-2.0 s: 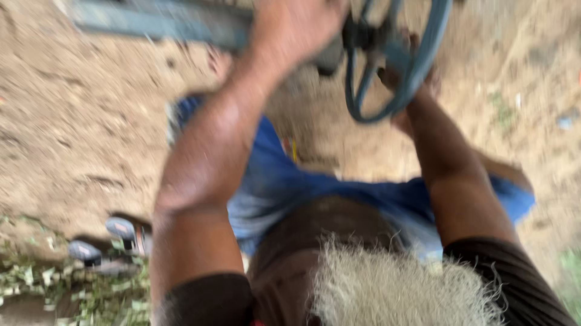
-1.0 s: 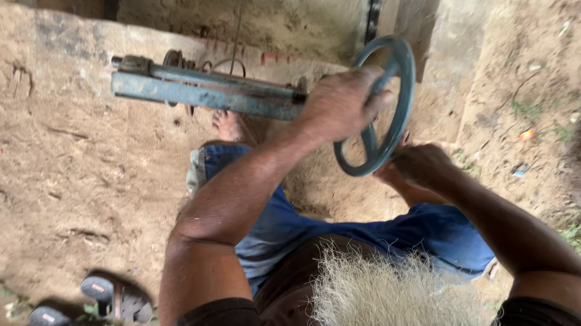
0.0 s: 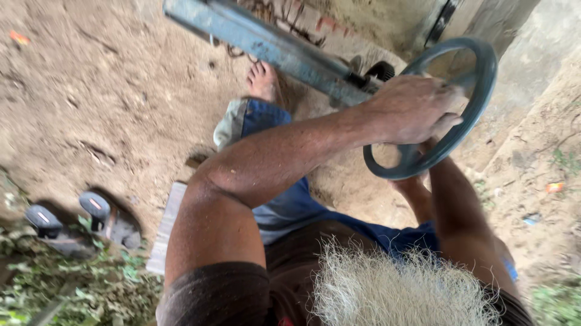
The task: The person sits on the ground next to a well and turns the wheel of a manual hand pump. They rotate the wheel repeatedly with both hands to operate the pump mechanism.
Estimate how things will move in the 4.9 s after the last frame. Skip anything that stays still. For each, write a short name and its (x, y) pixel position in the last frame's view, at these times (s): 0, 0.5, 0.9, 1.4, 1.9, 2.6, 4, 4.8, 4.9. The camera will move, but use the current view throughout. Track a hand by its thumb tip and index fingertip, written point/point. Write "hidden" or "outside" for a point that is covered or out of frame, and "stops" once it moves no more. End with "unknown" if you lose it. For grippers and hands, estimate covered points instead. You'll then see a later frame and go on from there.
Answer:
blue metal hand wheel with crank handle: (431, 109) (421, 95) (418, 102) (414, 102) (414, 110) (417, 104) (408, 129) (405, 124) (404, 125)
left hand: (460, 120)/(449, 97) (456, 107)/(449, 85) (441, 101)/(427, 85) (450, 120)/(441, 98) (440, 123)/(429, 106) (421, 113)/(408, 98) (434, 122)/(421, 108) (424, 125)/(411, 111) (424, 125)/(411, 110)
right hand: (389, 128)/(386, 122) (451, 121)/(449, 119) (418, 83)/(421, 79) (393, 127)/(388, 126) (464, 83)/(462, 72) (409, 88)/(412, 83) (448, 90)/(458, 76) (417, 166)/(418, 162) (403, 174)/(404, 167)

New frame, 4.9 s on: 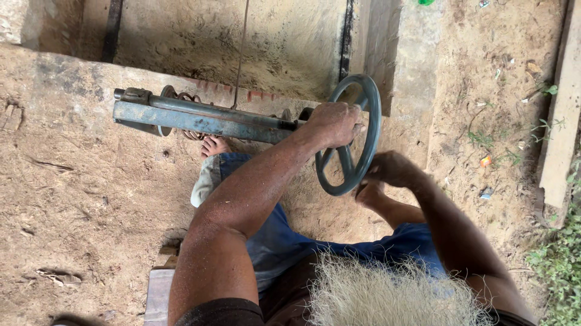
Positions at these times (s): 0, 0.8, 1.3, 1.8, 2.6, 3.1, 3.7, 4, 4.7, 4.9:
blue metal hand wheel with crank handle: (349, 135) (349, 135) (345, 133) (346, 131) (358, 137) (345, 136) (348, 138) (344, 144) (339, 151) (345, 152)
left hand: (363, 128)/(349, 120) (358, 129)/(344, 119) (354, 123)/(340, 119) (375, 140)/(353, 133) (388, 99)/(358, 111) (371, 93)/(347, 93) (364, 101)/(340, 108) (361, 103)/(342, 114) (344, 107)/(334, 111) (335, 109)/(325, 111)
right hand: (363, 176)/(362, 171) (326, 134)/(325, 135) (339, 96)/(334, 102) (360, 81)/(346, 88) (379, 82)/(377, 76) (360, 134)/(364, 131) (330, 179)/(335, 173) (326, 188)/(333, 182) (325, 182)/(328, 173) (326, 181)/(327, 172)

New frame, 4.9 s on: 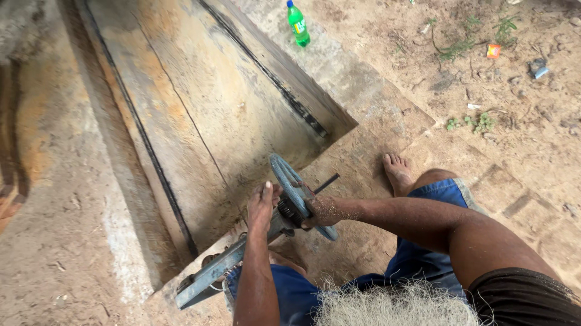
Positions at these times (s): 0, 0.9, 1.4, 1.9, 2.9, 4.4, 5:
blue metal hand wheel with crank handle: (301, 196) (290, 187) (296, 195) (296, 199) (295, 185) (277, 174) (294, 171)
left hand: (268, 183)/(274, 184) (233, 192)/(240, 186) (238, 198)/(244, 193) (242, 192)/(254, 187) (256, 181)/(264, 178) (300, 193)/(286, 185) (328, 209)/(321, 202)
right hand: (304, 228)/(308, 217) (295, 212)/(296, 202) (310, 221)/(309, 213) (312, 219)/(311, 220) (321, 229)/(319, 224) (290, 169)/(292, 155) (283, 164)/(288, 160)

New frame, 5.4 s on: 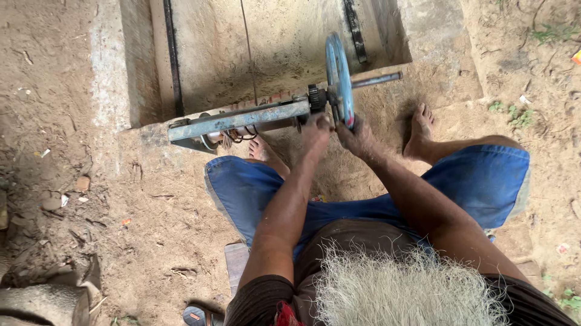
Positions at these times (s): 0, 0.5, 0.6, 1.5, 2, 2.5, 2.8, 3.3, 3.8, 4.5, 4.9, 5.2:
blue metal hand wheel with crank handle: (340, 86) (330, 90) (332, 90) (335, 84) (334, 85) (332, 81) (331, 87) (332, 84) (327, 80) (324, 74) (331, 80) (331, 83)
left hand: (326, 118)/(326, 114) (338, 63)/(330, 73) (341, 74)/(334, 82) (316, 103)/(312, 101) (344, 64)/(337, 77) (349, 131)/(342, 130) (326, 135)/(323, 131) (326, 42)/(318, 54) (337, 58)/(325, 69) (343, 110)/(323, 97) (336, 144)/(330, 129) (322, 122)/(319, 120)
right hand: (340, 124)/(341, 126) (335, 157)/(343, 149) (337, 159)/(347, 155) (331, 112)/(334, 118) (339, 138)/(340, 129) (342, 71)/(343, 71) (328, 95)/(334, 97) (330, 123)/(335, 114) (325, 131)/(331, 114) (337, 62)/(340, 54) (327, 64)/(335, 57) (332, 114)/(338, 116)

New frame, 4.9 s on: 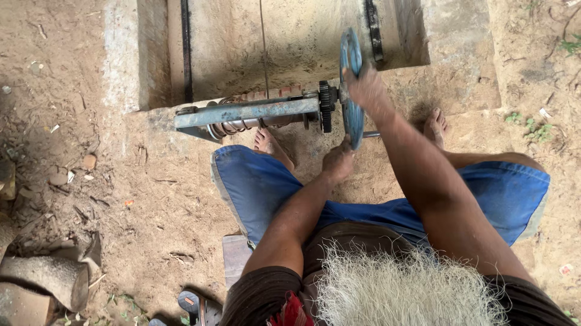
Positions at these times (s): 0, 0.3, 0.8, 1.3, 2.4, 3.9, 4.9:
left hand: (350, 153)/(345, 137) (338, 130)/(334, 127) (357, 58)/(341, 67) (357, 71)/(345, 78) (366, 125)/(349, 111) (367, 71)/(345, 62) (372, 140)/(355, 121)
right hand: (350, 72)/(358, 66) (349, 123)/(355, 125) (348, 157)/(355, 150) (353, 161)/(355, 153) (343, 49)/(355, 47) (363, 142)/(367, 145) (354, 74)/(358, 69)

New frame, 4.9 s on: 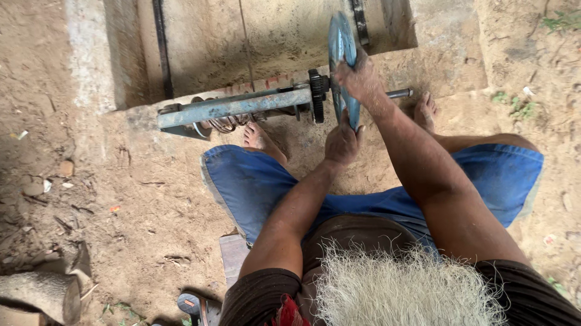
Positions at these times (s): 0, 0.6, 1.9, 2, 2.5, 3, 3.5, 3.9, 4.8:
left hand: (364, 127)/(345, 109) (329, 112)/(330, 110) (357, 121)/(341, 103) (354, 124)/(342, 107) (323, 80)/(318, 71) (349, 57)/(337, 59) (357, 111)/(344, 96) (355, 135)/(347, 125) (353, 61)/(342, 66)
right hand: (341, 59)/(345, 53) (344, 118)/(348, 116) (333, 67)/(347, 55) (333, 74)/(336, 70) (336, 123)/(341, 126) (348, 126)/(349, 125) (353, 59)/(355, 57) (338, 83)/(340, 80) (347, 120)/(350, 103)

